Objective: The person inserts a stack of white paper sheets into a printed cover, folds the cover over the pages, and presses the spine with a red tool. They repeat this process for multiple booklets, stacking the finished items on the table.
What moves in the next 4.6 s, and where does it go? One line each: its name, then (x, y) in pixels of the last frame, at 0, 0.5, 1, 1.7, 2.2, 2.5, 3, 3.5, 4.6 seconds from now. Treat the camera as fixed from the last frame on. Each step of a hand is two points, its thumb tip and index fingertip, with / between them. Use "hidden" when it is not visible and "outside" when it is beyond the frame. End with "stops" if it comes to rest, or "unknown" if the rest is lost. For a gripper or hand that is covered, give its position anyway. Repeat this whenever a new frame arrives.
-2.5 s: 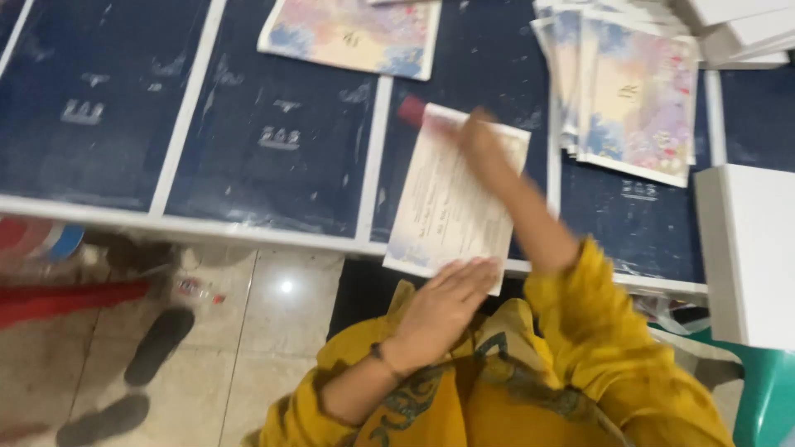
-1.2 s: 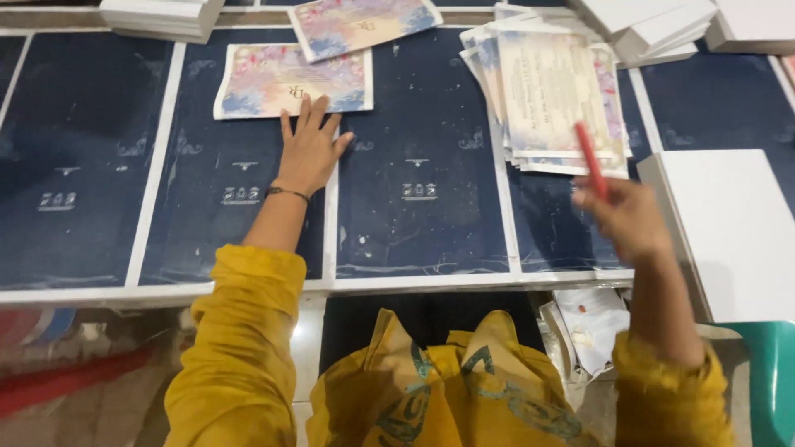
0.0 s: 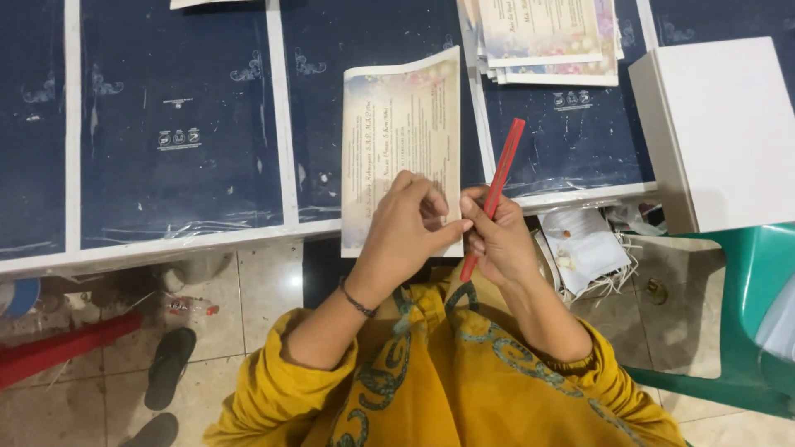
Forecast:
red stick tool: (493, 199) (488, 168) (507, 181) (487, 192) (494, 127) (488, 143) outside outside hidden
floral printed cover: (401, 155) (377, 173) (422, 151) (407, 171) (358, 158) (351, 162) (338, 157) stops
white paper insert: hidden hidden hidden hidden hidden hidden (708, 128) (721, 131) (598, 119)
left hand: (468, 228)/(441, 215) (421, 212)/(434, 204) (427, 218)/(425, 199) (449, 186)/(433, 185) (237, 167)/(234, 157) (229, 203)/(215, 194) (201, 197)/(205, 192) (197, 205)/(202, 197) (340, 203)/(343, 187)
right hand: (463, 201)/(463, 201) (468, 182)/(476, 149) (468, 205)/(474, 194) (452, 218)/(458, 211) (486, 179)/(493, 147) (493, 175)/(500, 170) (745, 137)/outside (761, 128)/outside (654, 151)/(643, 156)

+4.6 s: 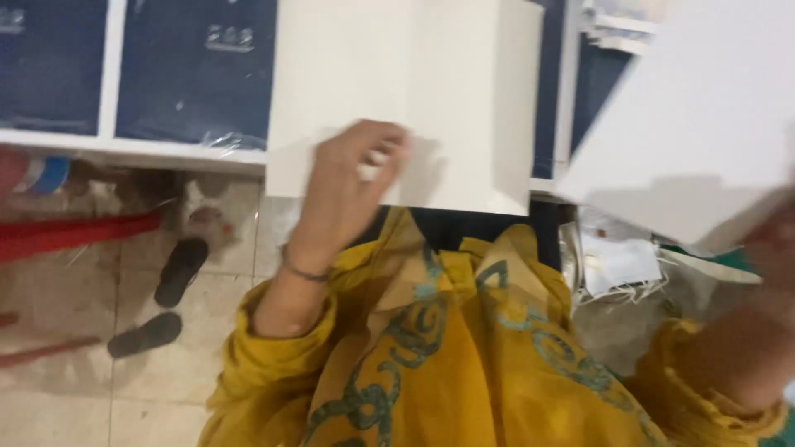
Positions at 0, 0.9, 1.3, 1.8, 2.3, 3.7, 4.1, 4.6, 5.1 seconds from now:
red stick tool: hidden (597, 115) (571, 98) (545, 103) (566, 111) (505, 102) outside (518, 23) (644, 26)
floral printed cover: (407, 99) (388, 105) (402, 100) (400, 97) (465, 91) (452, 96) (447, 97) (457, 92) (542, 30)
white paper insert: (702, 118) (491, 103) (476, 107) (465, 106) hidden hidden hidden hidden hidden
left hand: (399, 152)/(405, 134) (405, 183)/(405, 159) (393, 187)/(400, 156) (350, 233)/(358, 217) (476, 157)/(476, 110) (506, 251)/(516, 184) (490, 249)/(513, 193) (413, 208)/(408, 154) (421, 161)/(413, 115)
right hand: (761, 169)/(742, 172) (537, 128)/(555, 115) (525, 142)/(548, 130) (519, 146)/(541, 139) (520, 149)/(541, 121) (501, 109)/(516, 142) outside (508, 41)/(485, 25) (583, 69)/(594, 49)

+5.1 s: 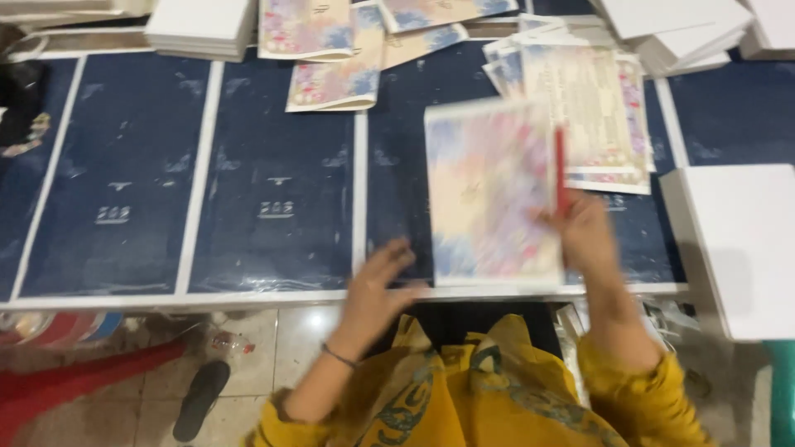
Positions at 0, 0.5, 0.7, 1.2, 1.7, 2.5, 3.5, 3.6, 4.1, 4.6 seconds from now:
red stick tool: (560, 180) (646, 154) (580, 208) (574, 222) (525, 258) (558, 237) (525, 270) (528, 266) (531, 265) (528, 240)
floral printed cover: (492, 194) (599, 136) (596, 150) stops
floral printed cover: (335, 77) (335, 77) (328, 79) (412, 77) (434, 237) (458, 213) (468, 224) (476, 219) (481, 225) (417, 230)
left hand: (424, 285)/(414, 251) (392, 106)/(391, 81) (376, 91)/(369, 78) (364, 138)/(352, 133) (446, 274)/(443, 260) (461, 253)/(453, 224) (479, 267)/(478, 257) (482, 265)/(478, 256) (498, 252)/(489, 253) (309, 257)/(305, 256)
right hand: (528, 209)/(533, 194) (622, 173)/(633, 179) (572, 223)/(584, 220) (555, 218)/(537, 219) (512, 252)/(493, 249) (495, 243)/(518, 263) (492, 274)/(499, 276) (500, 273)/(506, 276) (502, 279)/(512, 273) (519, 276)/(531, 246)

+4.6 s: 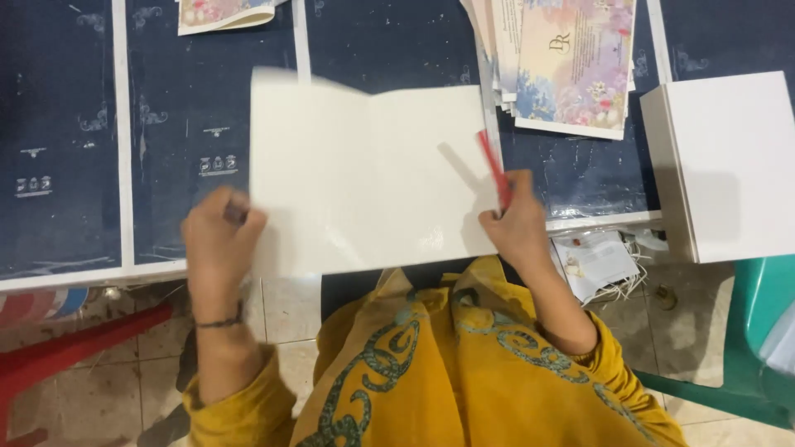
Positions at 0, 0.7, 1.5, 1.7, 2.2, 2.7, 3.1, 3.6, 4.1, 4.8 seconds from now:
red stick tool: (497, 178) outside outside outside (754, 171) (643, 175) (549, 178) (525, 177) (493, 167) (478, 156)
floral printed cover: (373, 176) (371, 188) (371, 188) (371, 188) (371, 188) (371, 188) (363, 183) (369, 184) (371, 183) (403, 166)
white paper insert: hidden (720, 165) (736, 169) (742, 171) (753, 156) (621, 163) (449, 174) (438, 174) (429, 179) (447, 177)
left hand: (259, 215)/(255, 214) (232, 222)/(235, 223) (283, 218)/(280, 213) (278, 218)/(276, 218) (300, 216)/(299, 215) (377, 235)/(373, 220) (389, 246)/(386, 227) (385, 249)/(381, 226) (378, 251)/(383, 234) (407, 209)/(409, 207)
right hand: (488, 217)/(500, 184) (759, 168)/outside unknown

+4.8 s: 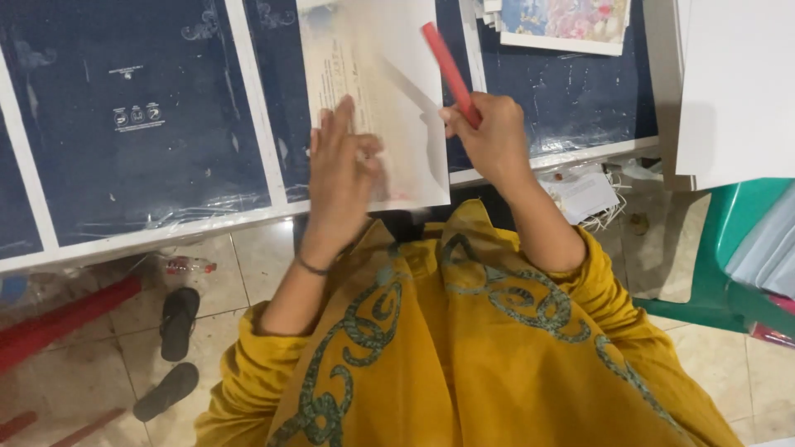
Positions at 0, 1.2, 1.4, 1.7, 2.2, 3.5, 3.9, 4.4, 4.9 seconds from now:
red stick tool: (455, 83) (390, 135) (379, 147) (378, 151) (379, 150) (348, 38) (389, 113) (478, 103) (573, 39)
floral printed cover: (366, 102) (377, 171) (378, 172) (383, 173) (380, 174) (353, 116) (353, 114) (389, 89) outside
left hand: (376, 154)/(378, 151) (328, 226)/(343, 222) (313, 217)/(330, 218) (320, 223)/(341, 238) (313, 222)/(335, 251) (414, 227)/(417, 188) (409, 219)/(419, 191) (430, 211)/(414, 167) outside
right hand: (444, 116)/(451, 121) (361, 156)/(362, 113) (343, 174)/(337, 122) (343, 179)/(339, 125) (344, 177)/(342, 124) (289, 28)/(334, 18) (331, 116)/(386, 107) (441, 118)/(452, 89) (566, 61)/(562, 60)

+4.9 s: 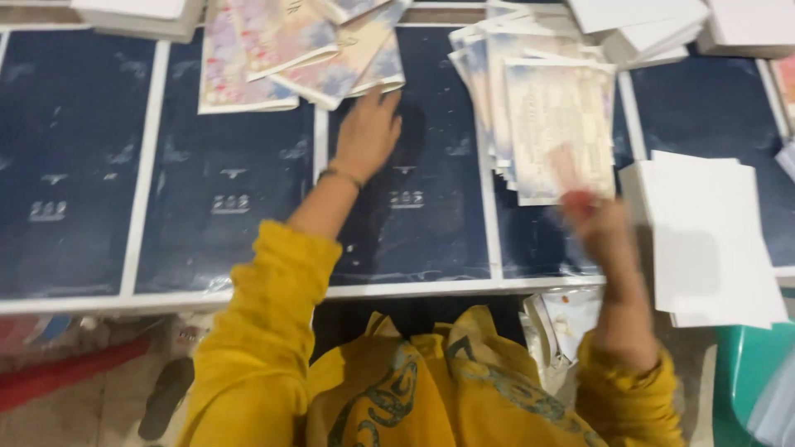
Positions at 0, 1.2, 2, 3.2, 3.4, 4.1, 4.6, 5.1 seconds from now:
red stick tool: (574, 192) (506, 249) (488, 251) (450, 252) (446, 265) (457, 282) (463, 289) (465, 286)
floral printed cover: (379, 67) (435, 176) (393, 234) (405, 219) (398, 217) (400, 217) (404, 216) (412, 217)
left hand: (397, 120)/(398, 91) (349, 203)/(328, 219) (320, 199)/(331, 200) (415, 266)/(414, 259) (418, 266)/(414, 260) (416, 258)/(407, 261) (414, 256)/(410, 257) (418, 254)/(415, 257)
right hand: (569, 208)/(566, 206) (479, 239)/(478, 224) (465, 248)/(464, 230) (415, 267)/(424, 260) (413, 311)/(427, 287) (426, 341)/(430, 305) (426, 322)/(429, 303) (428, 321)/(428, 300)

